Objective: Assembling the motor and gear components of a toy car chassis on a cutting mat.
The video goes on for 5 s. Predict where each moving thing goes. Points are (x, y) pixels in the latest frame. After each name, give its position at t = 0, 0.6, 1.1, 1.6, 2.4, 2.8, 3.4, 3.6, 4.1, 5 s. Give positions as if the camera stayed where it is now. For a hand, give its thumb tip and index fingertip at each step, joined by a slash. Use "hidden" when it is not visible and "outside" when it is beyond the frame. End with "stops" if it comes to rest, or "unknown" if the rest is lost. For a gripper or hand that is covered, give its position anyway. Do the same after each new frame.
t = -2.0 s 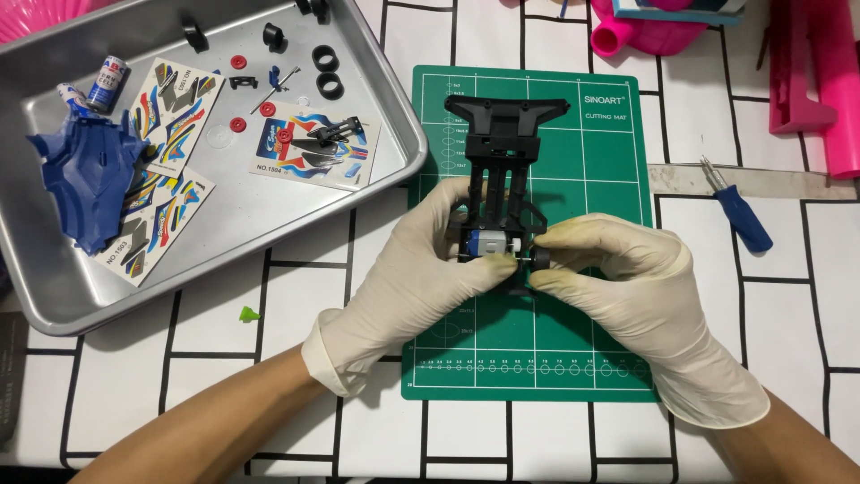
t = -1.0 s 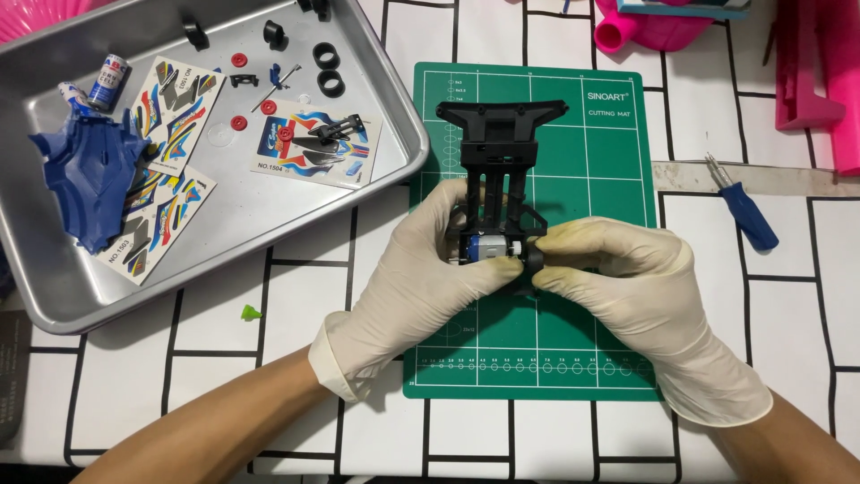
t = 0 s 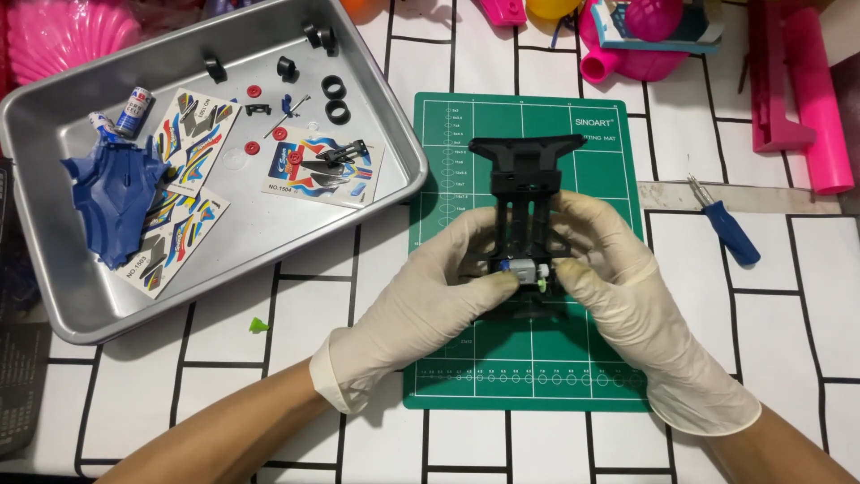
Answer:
black toy car chassis with motor: (524, 222) (547, 217) (577, 199) (578, 201) (568, 207) (565, 213) (563, 214) (562, 215) (558, 216) (566, 221)
small black wheel: (559, 277) (578, 272) (604, 256) (607, 255) (595, 266) (593, 270) (591, 272) (592, 273) (590, 277) (592, 283)
small black wheel: (288, 69) (288, 69) (283, 54) (277, 25) (497, 274) (503, 274) (501, 277) stops
left hand: (515, 282)/(527, 220) (535, 287)/(526, 219) (313, 75)/(309, 32) (283, 35)/(285, 17) (498, 289)/(502, 258) (500, 296)/(498, 259) (500, 297)/(498, 264) (502, 298)/(498, 266) (498, 292)/(508, 282) (504, 302)/(500, 270)
right hand: (564, 268)/(551, 197) (545, 275)/(543, 211) (557, 249)/(570, 204) (561, 250)/(572, 205) (549, 263)/(565, 210) (545, 274)/(568, 209) (543, 278)/(568, 210) (543, 276)/(567, 208) (545, 273)/(554, 219) (544, 281)/(566, 221)

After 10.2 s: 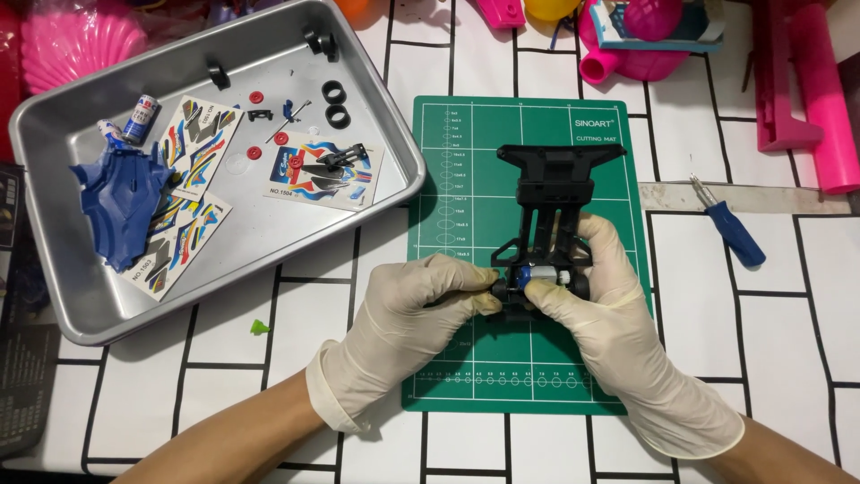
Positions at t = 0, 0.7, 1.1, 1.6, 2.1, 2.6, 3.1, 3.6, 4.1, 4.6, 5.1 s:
black toy car chassis with motor: (550, 226) (557, 222) (566, 214) (583, 206) (596, 203) (584, 211) (582, 214) (577, 218) (577, 221) (586, 216) (583, 218)
small black wheel: (580, 285) (587, 282) (594, 274) (608, 271) (620, 270) (607, 275) (605, 277) (604, 283) stops
small black wheel: (499, 289) (504, 287) (513, 277) (526, 269) (534, 265) (526, 272) hidden hidden hidden hidden hidden
black rubber tire ring: (337, 116) (337, 116) (337, 116) (338, 113) (502, 220) (519, 271) (522, 277) stops
left hand: (496, 306)/(489, 283) (499, 301)/(496, 281) (472, 242)/(459, 201) (344, 129)/(329, 111) (490, 241)/(499, 210) (510, 289)/(514, 254) (510, 294)/(511, 259) (509, 298)/(506, 269) (509, 301)/(504, 276) (518, 310)/(514, 262) (514, 308)/(515, 263)
right hand: (531, 283)/(550, 226) (536, 282)/(558, 220) (535, 275)/(563, 214) (538, 274)/(572, 211) (542, 277)/(586, 202) (532, 284)/(580, 201) (532, 287)/(577, 209) (528, 286)/(572, 215) (526, 287)/(569, 220) (529, 286)/(576, 211) (526, 291)/(574, 215)

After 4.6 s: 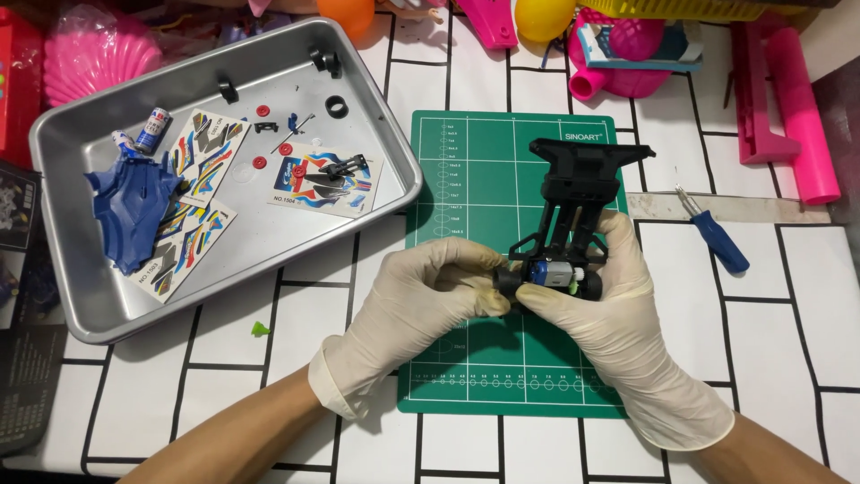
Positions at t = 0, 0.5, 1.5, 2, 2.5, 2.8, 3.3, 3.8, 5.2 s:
right hand: (519, 289)/(563, 218) (516, 294)/(562, 222) (521, 291)/(567, 216) (519, 294)/(567, 211) (521, 296)/(563, 213) (521, 294)/(554, 221) (518, 292)/(545, 231) (523, 287)/(570, 200) (523, 293)/(563, 214)

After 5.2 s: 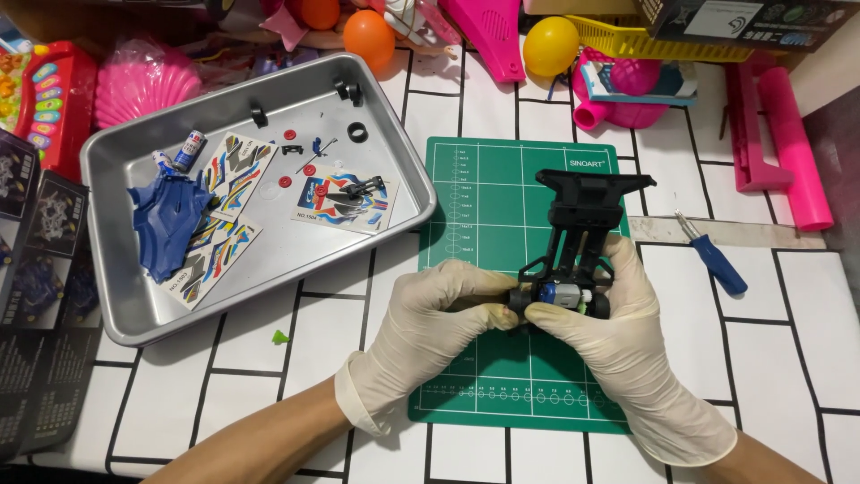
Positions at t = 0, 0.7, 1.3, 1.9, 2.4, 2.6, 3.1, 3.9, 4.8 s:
left hand: (515, 322)/(513, 287) (513, 315)/(512, 285) (515, 318)/(510, 282) (514, 316)/(510, 283) (520, 321)/(510, 267) (519, 318)/(515, 286) stops

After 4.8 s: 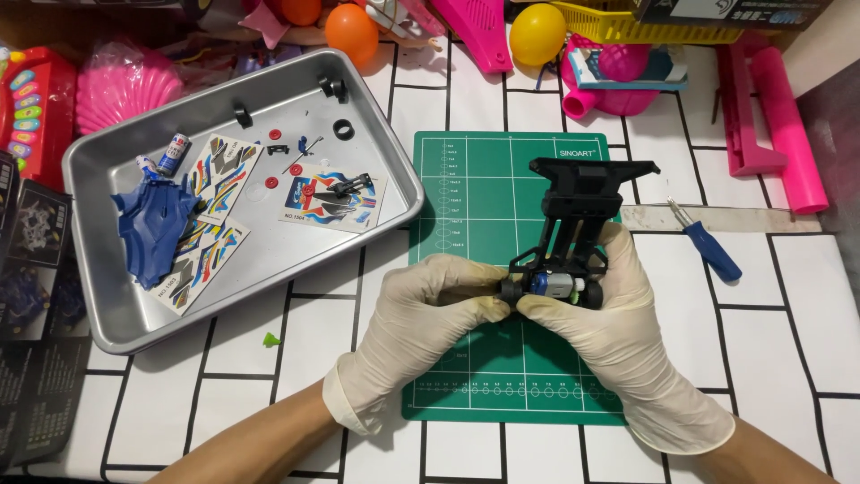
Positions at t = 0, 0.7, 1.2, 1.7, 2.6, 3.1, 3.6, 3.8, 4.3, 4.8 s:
black toy car chassis with motor: (574, 237) (569, 237) (575, 232) (572, 237) (575, 239) (569, 248) (567, 251) (565, 251) (553, 239) (534, 232)
small black wheel: (591, 296) (587, 295) (592, 292) (590, 296) (596, 296) (590, 304) (588, 307) (587, 308) (581, 294) (561, 292)
black rubber tire ring: (511, 290) (508, 293) (511, 289) (510, 291) (516, 295) (511, 301) (511, 306) (509, 306) (503, 292) (486, 284)
left hand: (503, 310)/(501, 278) (505, 315)/(500, 279) (505, 311)/(501, 274) (503, 307)/(498, 283) (511, 314)/(503, 280) (509, 319)/(498, 305) (509, 324)/(497, 307) (509, 321)/(496, 306) (504, 313)/(500, 257) (487, 289)/(496, 258)
right hand: (521, 301)/(564, 222) (515, 299)/(556, 225) (525, 294)/(565, 222) (518, 295)/(559, 222) (523, 294)/(563, 221) (516, 304)/(554, 235) (517, 307)/(551, 237) (516, 306)/(548, 237) (527, 312)/(555, 224) (558, 315)/(560, 216)

